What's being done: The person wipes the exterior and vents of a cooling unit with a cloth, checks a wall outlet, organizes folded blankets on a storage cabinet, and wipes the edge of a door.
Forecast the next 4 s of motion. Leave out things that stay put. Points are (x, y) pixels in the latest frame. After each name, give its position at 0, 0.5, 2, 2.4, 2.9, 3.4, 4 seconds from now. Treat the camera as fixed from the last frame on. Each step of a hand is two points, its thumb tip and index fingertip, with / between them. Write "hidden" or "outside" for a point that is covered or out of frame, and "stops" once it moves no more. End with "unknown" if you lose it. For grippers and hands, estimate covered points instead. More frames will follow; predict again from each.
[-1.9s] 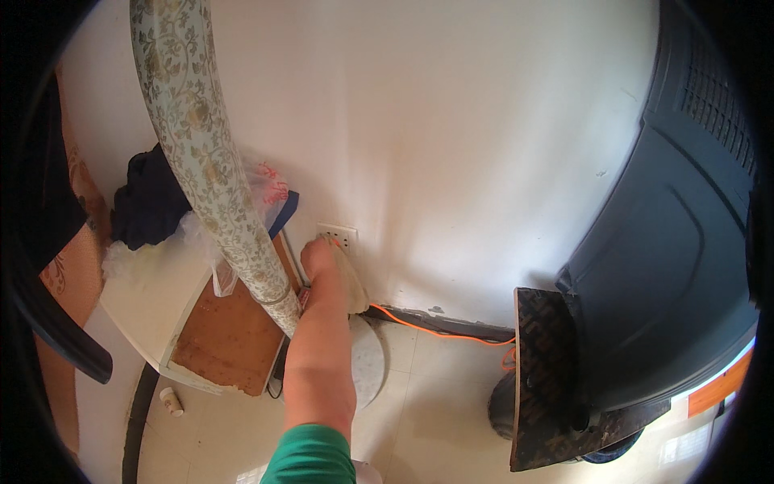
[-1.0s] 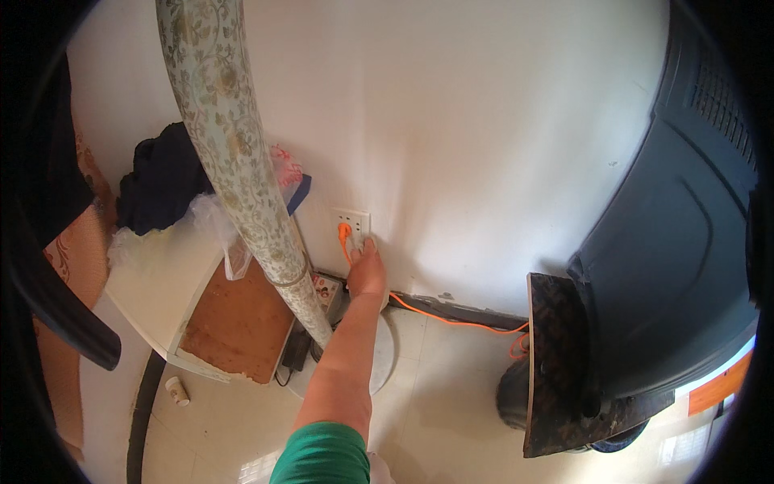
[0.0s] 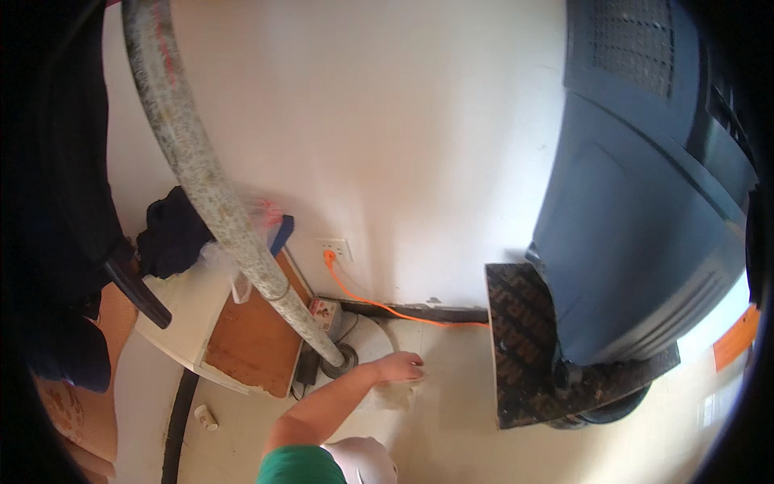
left hand: (422, 371)/(421, 364) (413, 379)/(406, 377) outside unknown

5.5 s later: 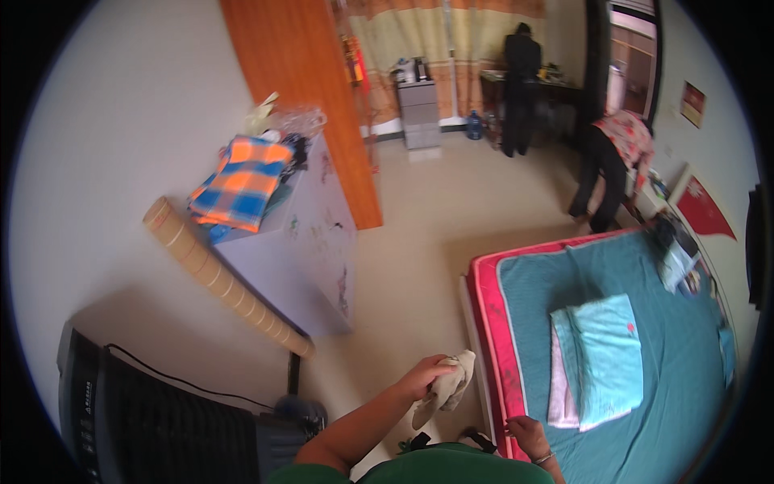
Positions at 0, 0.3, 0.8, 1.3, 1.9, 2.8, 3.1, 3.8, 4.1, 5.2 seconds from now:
beige cleaning cloth: (447, 387) (438, 338) (400, 298) (380, 270) (339, 243) (239, 249) (233, 249) (317, 228) (333, 216) (275, 220)
orange and blue plaid blanket: (242, 181) (242, 181) (242, 181) (241, 180) (242, 169) (233, 164) (233, 165) (233, 177) (231, 175) (236, 163)
dark green garment: hidden (282, 195) (282, 195) (282, 195) (282, 195) (282, 195) (282, 195) (282, 195) (282, 195) (271, 177)
left hand: (455, 366)/(461, 363) (442, 322)/(442, 318) (381, 276)/(383, 273) (233, 226)/(236, 232) (216, 202)/(220, 204) (207, 162)/(213, 163) (207, 159)/(212, 161) (213, 185)/(220, 186) (221, 209)/(221, 210) (259, 188)/(263, 182)
right hand: (514, 424)/(510, 422) (489, 352)/(488, 340) (410, 282)/(396, 286) (386, 264)/(382, 259) (344, 234)/(336, 238) (251, 248)/(245, 244) (235, 252)/(234, 247) (319, 220)/(324, 216) (334, 205)/(342, 197) (275, 239)/(268, 233)

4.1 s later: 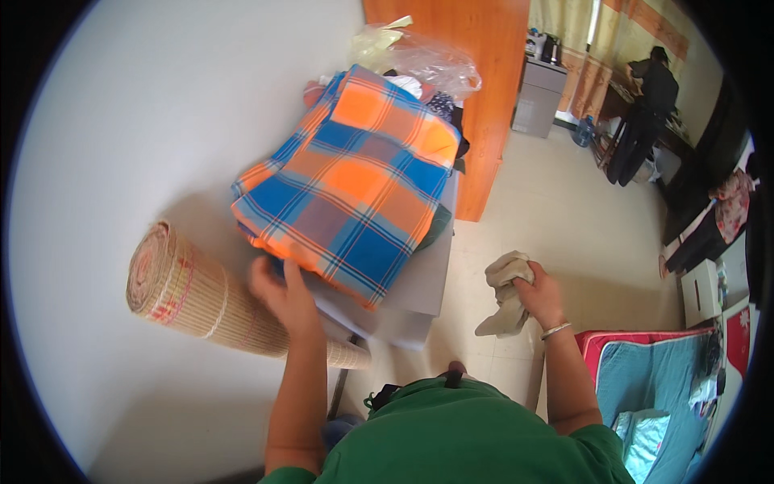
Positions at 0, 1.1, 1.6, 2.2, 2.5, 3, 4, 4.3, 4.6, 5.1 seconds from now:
beige cleaning cloth: (507, 290) (410, 269) (461, 174) (412, 264) (412, 234) (410, 249) (423, 274) (373, 282) (415, 283) (455, 176)
orange and blue plaid blanket: (353, 184) (356, 144) (362, 127) (352, 136) (335, 143) (341, 138) (332, 143) (340, 138) (350, 136) (360, 162)
dark green garment: (435, 226) (431, 199) (429, 190) (422, 194) (420, 192) (422, 196) (420, 197) (421, 198) (421, 197) (433, 224)
left hand: (312, 247)/(309, 237) (396, 206)/(407, 197) (389, 190)/(405, 184) (391, 170)/(405, 170) (388, 175)/(403, 175) (392, 165)/(411, 165) (394, 164)/(408, 165) (390, 166)/(409, 166) (388, 164)/(402, 166) (386, 244)/(391, 238)
right hand: (518, 278)/(525, 260) (407, 309)/(397, 295) (434, 205)/(430, 184) (408, 298)/(396, 285) (417, 240)/(416, 232) (406, 279)/(395, 266) (421, 309)/(410, 293) (369, 313)/(351, 303) (417, 319)/(408, 307) (443, 198)/(440, 188)

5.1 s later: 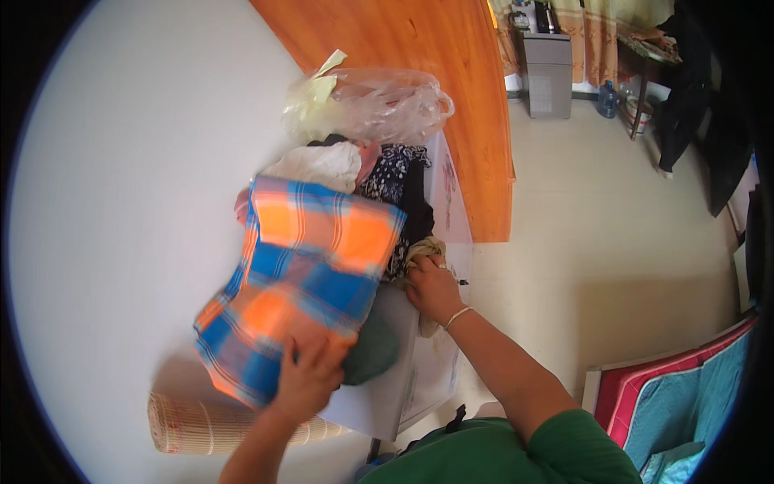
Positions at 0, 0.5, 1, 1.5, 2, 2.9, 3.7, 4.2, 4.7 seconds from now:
beige cleaning cloth: (426, 257) (439, 283) (460, 190) (437, 168) (438, 175) (448, 134) (440, 123) (422, 141) (411, 151)
orange and blue plaid blanket: (302, 284) (288, 262) stops
clear plastic bag with contents: (369, 105) (369, 105) (369, 105) (369, 105) (372, 108) (365, 133) (356, 129) (347, 134) (338, 138)
left hand: (331, 379)/(336, 372) (448, 231)/(452, 227) (400, 235)/(401, 236) (415, 242)/(416, 242) (421, 130)/(421, 111) (438, 180)/(438, 172) (412, 144)/(411, 141) (357, 126)/(358, 124) (335, 124)/(337, 125)
right hand: (413, 290)/(409, 277) (415, 310)/(407, 298) (464, 214)/(461, 203) (438, 191)/(434, 190) (441, 196)/(434, 191) (445, 158)/(442, 151) (432, 142)/(428, 140) (429, 161)/(422, 156) (421, 166)/(415, 164)

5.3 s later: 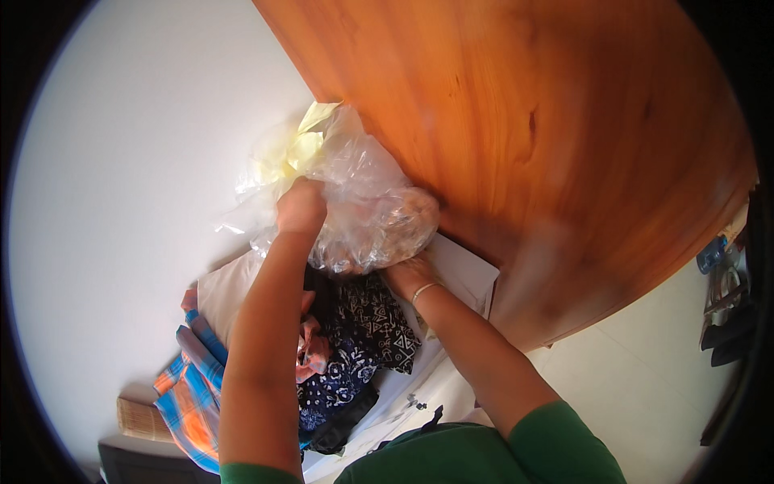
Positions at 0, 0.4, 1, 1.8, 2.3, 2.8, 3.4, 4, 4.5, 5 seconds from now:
beige cleaning cloth: (418, 317) (432, 245) (489, 285) (417, 405) (537, 421) (632, 436) (659, 468) (657, 483) hidden hidden
clear plastic bag with contents: (341, 196) (338, 192) (358, 193) (370, 220) (351, 234) (351, 234) hidden hidden hidden hidden
left hand: (317, 198)/(318, 194) (308, 199)/(312, 192) (342, 221)/(347, 211) (426, 331)/(439, 303) (477, 423)/(490, 410) (588, 396)/(591, 388) (648, 362)/(646, 361) (649, 360)/(645, 355) (702, 373)/(699, 369) (706, 396)/(705, 391)
right hand: (386, 254)/(376, 234) (416, 267)/(419, 256) (467, 295)/(480, 277) (408, 385)/(413, 364) (540, 403)/(540, 396) (658, 436)/(652, 423) unknown

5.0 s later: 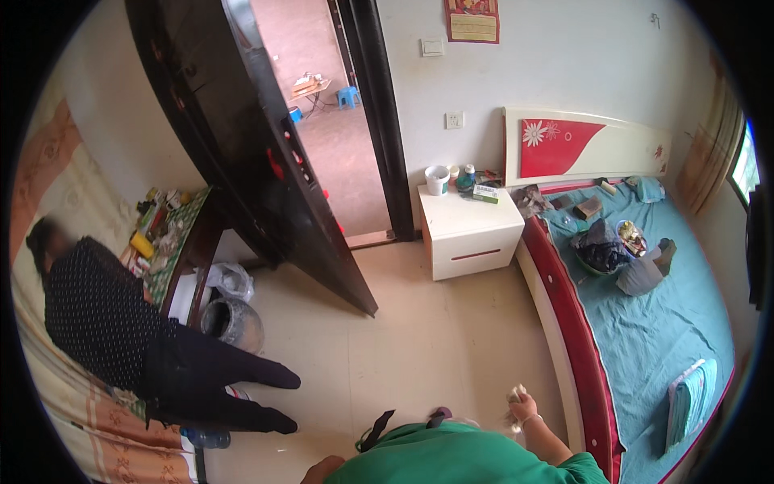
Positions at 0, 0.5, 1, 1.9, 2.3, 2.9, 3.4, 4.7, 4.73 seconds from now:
beige cleaning cloth: (515, 405) (515, 339) (434, 247) (319, 165) (307, 132) (325, 166) (343, 207) (312, 182) (312, 180)
left hand: (347, 452)/(343, 453) (345, 335)/(343, 335) (306, 190)/(291, 185) (302, 208)/(294, 183) (262, 146)/(262, 146) (283, 92)/(249, 80) (285, 89)/(253, 73) (281, 96)/(246, 85) (283, 95)/(248, 84)
right hand: (510, 403)/(513, 396) (511, 347)/(512, 342) (432, 240)/(429, 239) (317, 190)/(302, 179) (309, 148)/(294, 133) (316, 193)/(312, 178) (343, 218)/(334, 208) (304, 156)/(306, 146) (303, 156)/(305, 146)

